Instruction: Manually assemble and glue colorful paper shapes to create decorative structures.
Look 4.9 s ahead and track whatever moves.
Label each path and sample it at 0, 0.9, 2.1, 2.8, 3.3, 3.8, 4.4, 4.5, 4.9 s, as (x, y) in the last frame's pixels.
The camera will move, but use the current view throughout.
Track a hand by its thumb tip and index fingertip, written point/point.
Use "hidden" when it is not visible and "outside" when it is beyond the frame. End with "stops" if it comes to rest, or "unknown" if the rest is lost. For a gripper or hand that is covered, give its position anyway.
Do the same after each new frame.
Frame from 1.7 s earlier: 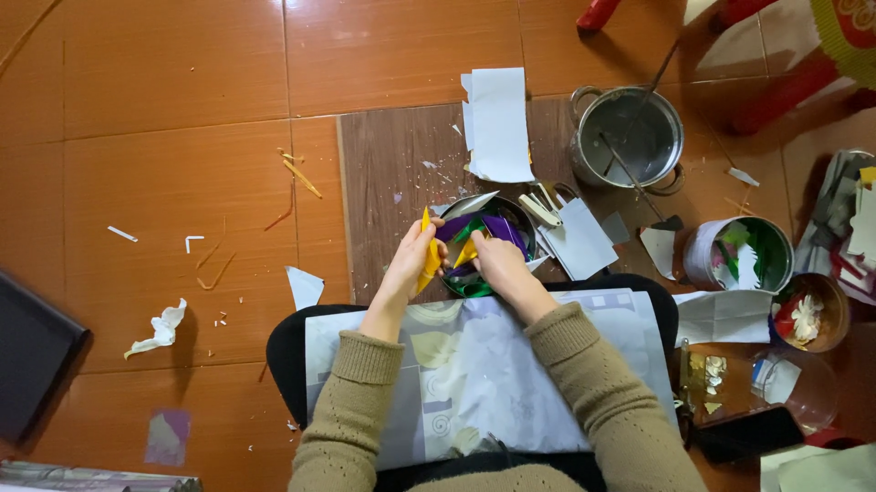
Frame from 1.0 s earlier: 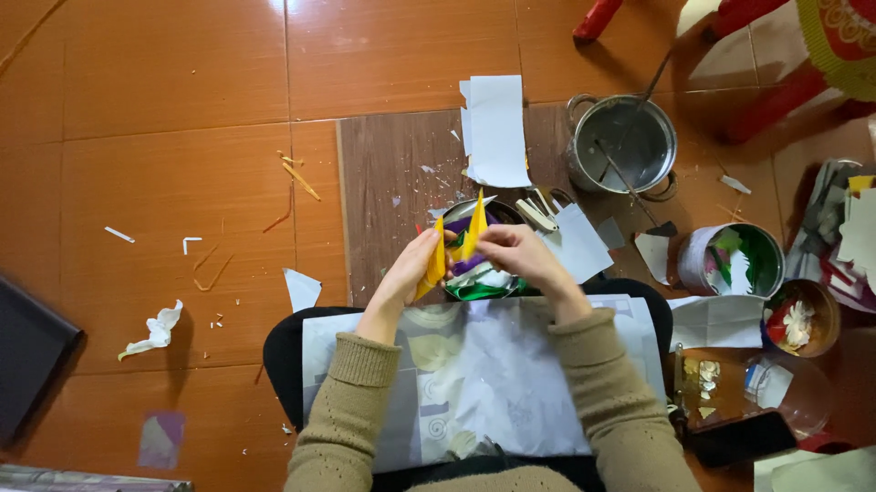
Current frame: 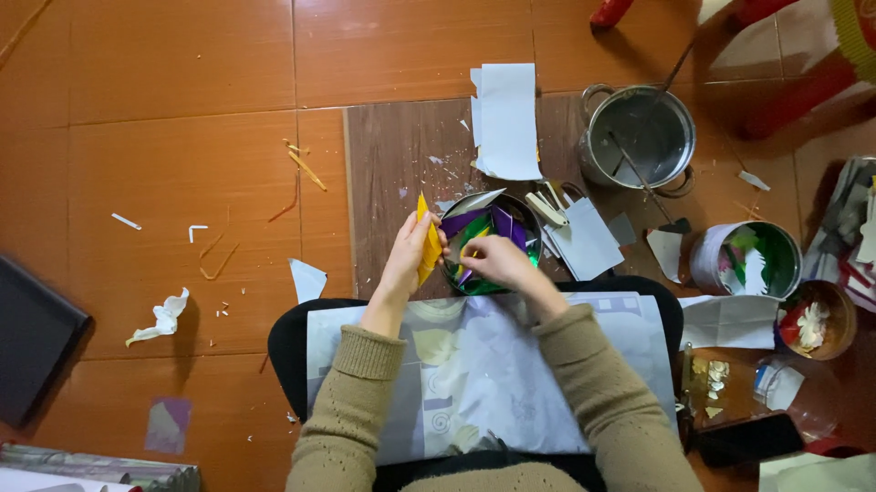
yellow folded paper shapes: (428, 242) (443, 246) (430, 245) (444, 253) (439, 230) (399, 203) (391, 219) stops
purple folded paper shapes: (505, 225) (505, 225) (505, 225) (505, 225) (505, 225) (507, 230) (475, 243) (470, 241) (438, 245)
left hand: (425, 210)/(436, 218) (441, 217)/(456, 224) (429, 213)/(440, 210) (444, 222)/(459, 224) (452, 230)/(444, 219) (404, 222)/(391, 204) (481, 267)/(485, 234) (473, 261)/(476, 239) (437, 220)/(448, 228)
right hand: (464, 264)/(466, 263) (449, 252)/(444, 256) (477, 259)/(478, 259) (456, 265)/(448, 270) (441, 271)/(441, 235) (508, 255)/(514, 234) (492, 235)/(489, 232) (498, 220)/(493, 214) (495, 238)/(496, 229)

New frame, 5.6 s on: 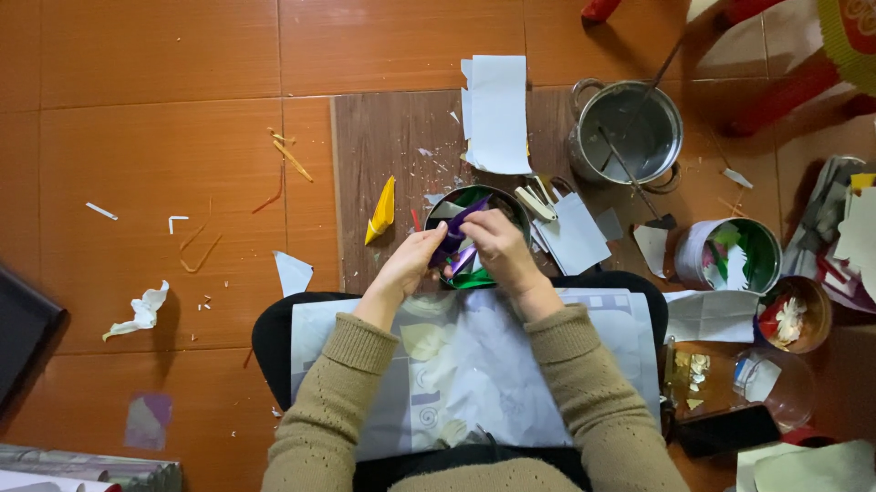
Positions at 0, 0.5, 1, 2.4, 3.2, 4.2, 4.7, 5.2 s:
purple folded paper shapes: (456, 232) (420, 224) (420, 221) (453, 218) (442, 228) (419, 231) (439, 236) (396, 187)
white folded paper shapes: (446, 210) (446, 210) (446, 210) (446, 210) (446, 210) (446, 210) (437, 223) (429, 232)
left hand: (445, 221)/(455, 238) (416, 204)/(426, 205) (418, 207)/(427, 209) (447, 220)/(459, 222) (440, 223)/(443, 218) (414, 212)/(421, 213) (443, 222)/(449, 232) (407, 185)/(404, 185)
right hand: (472, 226)/(462, 229) (469, 264)/(453, 258) (476, 244)/(468, 228) (449, 247)/(447, 262) (446, 256)/(439, 258) (466, 237)/(464, 232) (454, 245)/(440, 243) (457, 240)/(447, 231)

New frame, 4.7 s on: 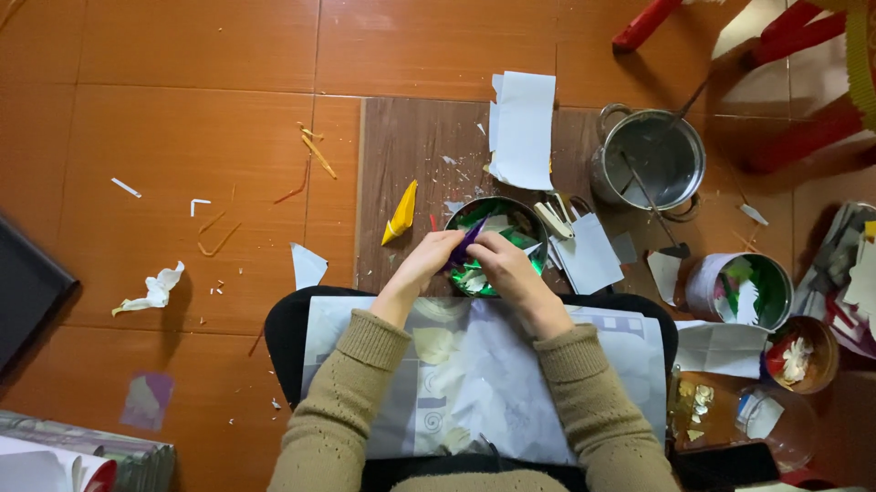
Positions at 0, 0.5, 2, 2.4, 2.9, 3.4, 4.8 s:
purple folded paper shapes: (464, 243) (423, 193) stops
white folded paper shapes: (490, 230) (482, 235) (495, 216) (468, 212) (470, 220) (494, 229) (443, 184)
left hand: (466, 230)/(470, 241) (434, 191)/(430, 190) (473, 224)/(473, 223) (461, 222)/(462, 221) (467, 230)/(468, 218) (484, 248)/(486, 237) (442, 191)/(435, 188)
right hand: (478, 254)/(464, 250) (480, 249)/(471, 240) (488, 252)/(469, 246) (517, 270)/(521, 261) (522, 238)/(521, 238) (513, 226)/(510, 216) (489, 240)/(485, 220)

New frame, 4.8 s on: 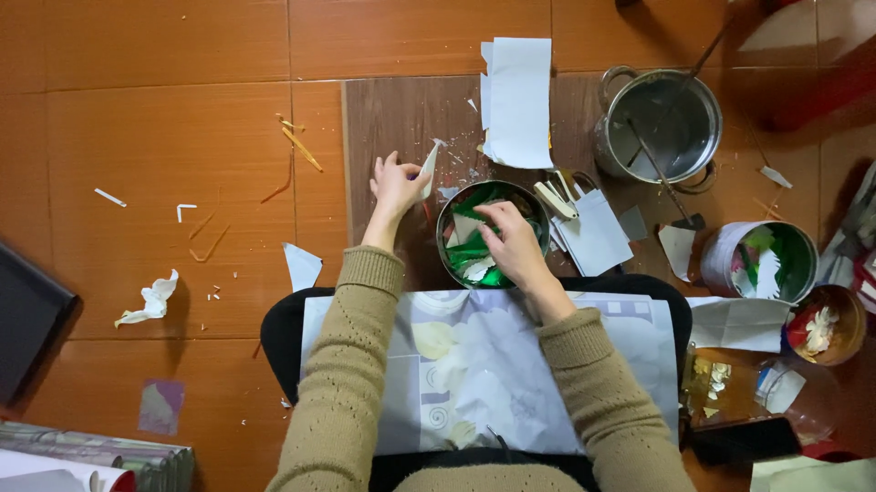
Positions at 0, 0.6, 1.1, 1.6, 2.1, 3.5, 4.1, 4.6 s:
white folded paper shapes: (428, 171) (404, 172) (394, 190) stops
green foil folded paper shapes: (469, 250) (473, 249) (468, 222) (453, 222) (452, 213) (455, 210) (437, 213) (452, 227)
left hand: (430, 176)/(424, 174) (411, 192)/(390, 156) (473, 223)/(471, 213) (457, 207)/(461, 211) (462, 212)/(466, 219) (464, 216)/(471, 222) (458, 212)/(459, 211) (475, 239)/(470, 234)
right hand: (480, 229)/(473, 209) (497, 250)/(486, 247) (472, 228)/(475, 234) (475, 251)/(480, 247) (468, 241)/(465, 250) (467, 236)/(460, 239) (506, 256)/(504, 258) (535, 220)/(520, 217)

